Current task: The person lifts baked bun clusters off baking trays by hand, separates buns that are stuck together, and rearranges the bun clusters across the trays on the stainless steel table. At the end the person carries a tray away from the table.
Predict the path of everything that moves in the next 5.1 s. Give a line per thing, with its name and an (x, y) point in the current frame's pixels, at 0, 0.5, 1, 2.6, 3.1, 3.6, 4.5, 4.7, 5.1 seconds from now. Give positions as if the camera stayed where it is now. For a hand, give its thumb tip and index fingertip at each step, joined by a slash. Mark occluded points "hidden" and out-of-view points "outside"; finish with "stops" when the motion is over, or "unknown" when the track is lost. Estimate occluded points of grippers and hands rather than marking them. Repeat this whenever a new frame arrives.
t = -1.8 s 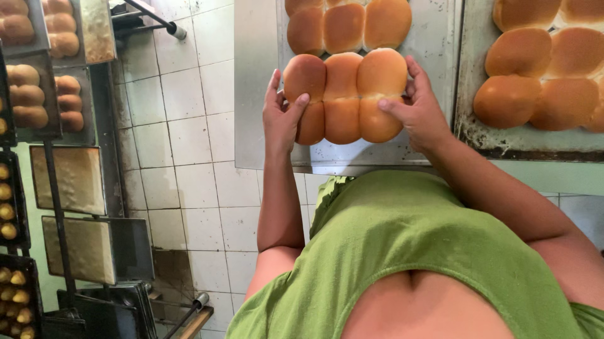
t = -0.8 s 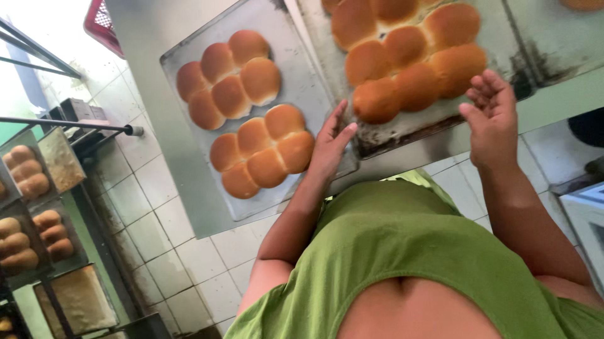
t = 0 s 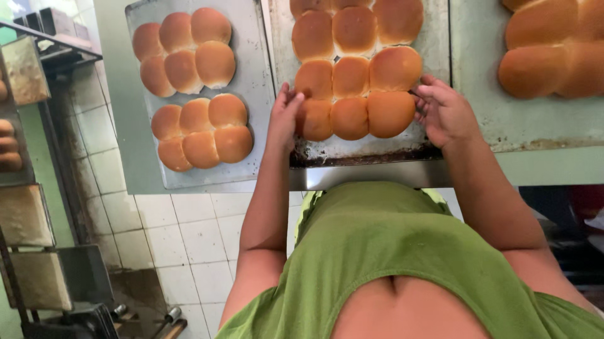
left hand: (299, 95)/(287, 84) (311, 86)/(299, 74) (314, 89)/(301, 72) (327, 19)/(317, 3) (295, 3)/(308, 1) (291, 12)/(290, 6) (316, 66)/(308, 79) (321, 69)/(312, 79) (320, 74)/(312, 72)
right hand: (424, 89)/(417, 73) (393, 92)/(408, 64) (402, 96)/(414, 64) (419, 1)/outside unknown

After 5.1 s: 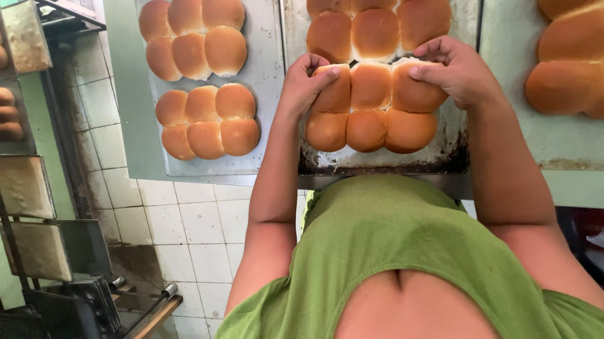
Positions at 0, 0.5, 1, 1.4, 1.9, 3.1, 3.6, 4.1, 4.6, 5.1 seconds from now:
cluster of six baked buns: (377, 18) (377, 18) (375, 18) (376, 18) (377, 19) (376, 13) (377, 4) outside stops
left hand: (335, 70)/(327, 67) (325, 60)/(312, 70) (373, 80)/(370, 70) (372, 83)/(370, 75) (371, 84)/(370, 74) outside unknown
right hand: (414, 70)/(417, 54) (416, 61)/(424, 57) (380, 58)/(375, 50) (371, 52)/(372, 42) (374, 66)/(355, 65) unknown

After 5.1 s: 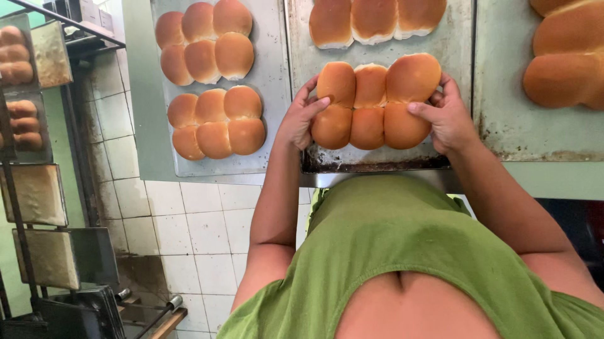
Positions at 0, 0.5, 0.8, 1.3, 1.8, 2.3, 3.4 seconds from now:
cluster of twelve baked buns: (571, 40) (571, 40) (571, 40) (571, 40) (571, 40) (592, 0) outside
left hand: (325, 98)/(321, 77) (311, 90)/(305, 76) (290, 95)/(281, 78) (410, 107)/(420, 97) (504, 50)/(496, 33) (511, 29)/(490, 24) (498, 15)/(505, 13)
right hand: (412, 105)/(427, 71) (435, 89)/(453, 60) (483, 102)/(507, 81) outside outside outside outside

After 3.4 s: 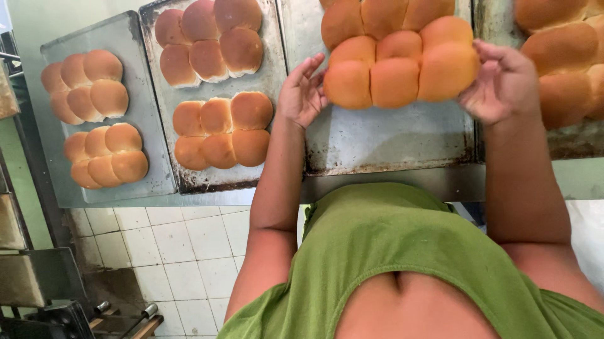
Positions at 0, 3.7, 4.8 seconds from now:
cluster of twelve baked buns: (394, 40) (392, 44) (394, 53)
left hand: (306, 61)/(322, 54) (294, 26)/(299, 11) (336, 53)/(351, 56)
right hand: (487, 48)/(470, 44) outside (470, 33)/(438, 49)

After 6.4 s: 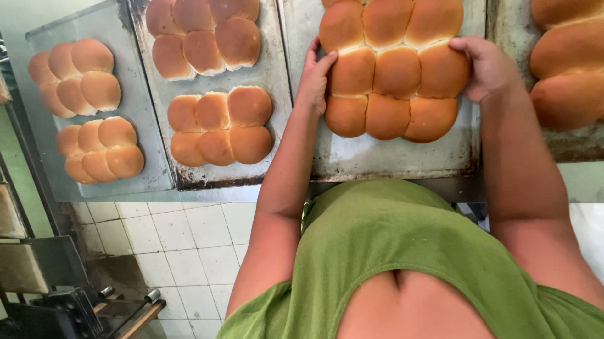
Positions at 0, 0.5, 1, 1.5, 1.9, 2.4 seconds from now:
left hand: (333, 50)/(321, 34) (333, 54)/(334, 62) (334, 58)/(332, 64) (351, 57)/(349, 48) (393, 75)/(391, 50) (397, 86)/(392, 57)
right hand: (455, 39)/(437, 38) (449, 40)/(444, 41) (443, 45)/(447, 47) (446, 47)/(446, 42) (399, 50)/(412, 39) (395, 46)/(409, 32)

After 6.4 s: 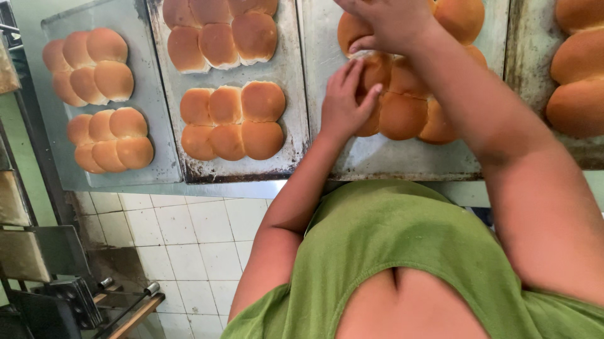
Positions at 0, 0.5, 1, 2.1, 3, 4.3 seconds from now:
left hand: (378, 87)/(359, 59) (365, 73)/(356, 59) (343, 47)/(347, 52) (351, 41)/(354, 52) (356, 47)/(351, 56) (439, 47)/(473, 39)

